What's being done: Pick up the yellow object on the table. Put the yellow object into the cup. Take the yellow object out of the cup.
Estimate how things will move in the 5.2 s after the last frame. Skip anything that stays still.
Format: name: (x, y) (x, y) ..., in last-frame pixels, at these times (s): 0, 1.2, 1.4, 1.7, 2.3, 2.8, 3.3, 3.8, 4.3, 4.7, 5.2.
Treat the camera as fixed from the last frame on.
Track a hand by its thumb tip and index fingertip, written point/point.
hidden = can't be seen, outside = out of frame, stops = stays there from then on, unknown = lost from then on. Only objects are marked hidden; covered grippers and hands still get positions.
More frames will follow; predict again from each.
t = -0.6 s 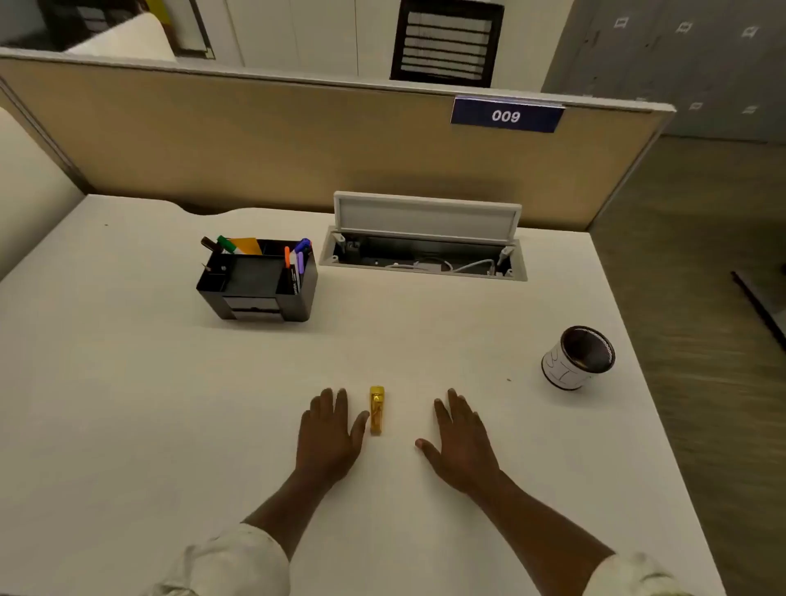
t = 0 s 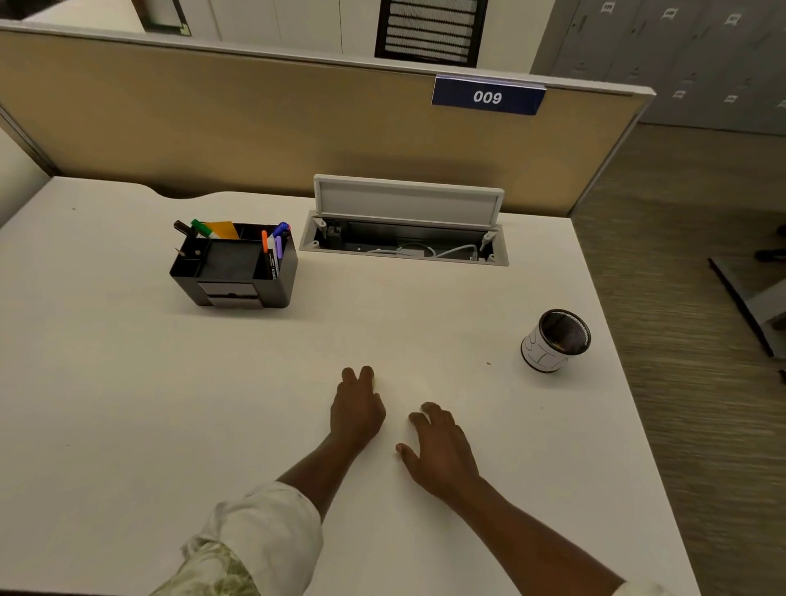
translucent yellow tube: hidden (588, 336) (595, 329) (592, 329) (588, 327) (593, 327) (594, 323) (589, 314) (579, 325) (578, 319) (544, 319)
small yellow cap: hidden hidden hidden hidden hidden (569, 312) (555, 316) (550, 322) (550, 327) (553, 315) (524, 316)
left hand: (374, 395)/(369, 379) (586, 327)/(586, 325) (593, 321)/(591, 320) (593, 318)/(591, 319) (587, 314)/(582, 317) (566, 313)/(565, 307) (554, 317)/(551, 313) (549, 323)/(546, 319) (549, 327)/(547, 324) (550, 317)/(551, 312) (521, 318)/(521, 309)
right hand: (401, 443)/(413, 415) (592, 336)/(587, 336) (601, 332)/(595, 332) (602, 331)/(591, 332) (598, 326)/(587, 328) (604, 330)/(590, 326) (597, 328)/(597, 314) (591, 322)/(590, 298) (589, 320)/(587, 293) (594, 319)/(595, 302) (568, 320)/(564, 304)

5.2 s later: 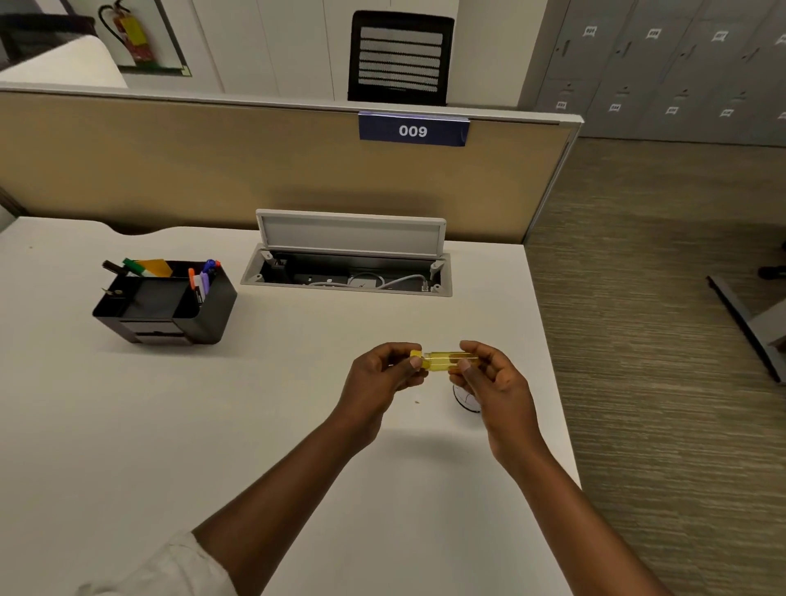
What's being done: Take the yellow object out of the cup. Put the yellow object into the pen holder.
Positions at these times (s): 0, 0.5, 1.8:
translucent yellow tube: (443, 361) (363, 373) (158, 326)
small yellow cap: (418, 359) (341, 372) (162, 313)
left hand: (415, 361)/(419, 351) (334, 373)/(343, 363) (161, 336)/(159, 330)
right hand: (465, 363)/(464, 345) (378, 375)/(378, 362) (184, 404)/(206, 384)

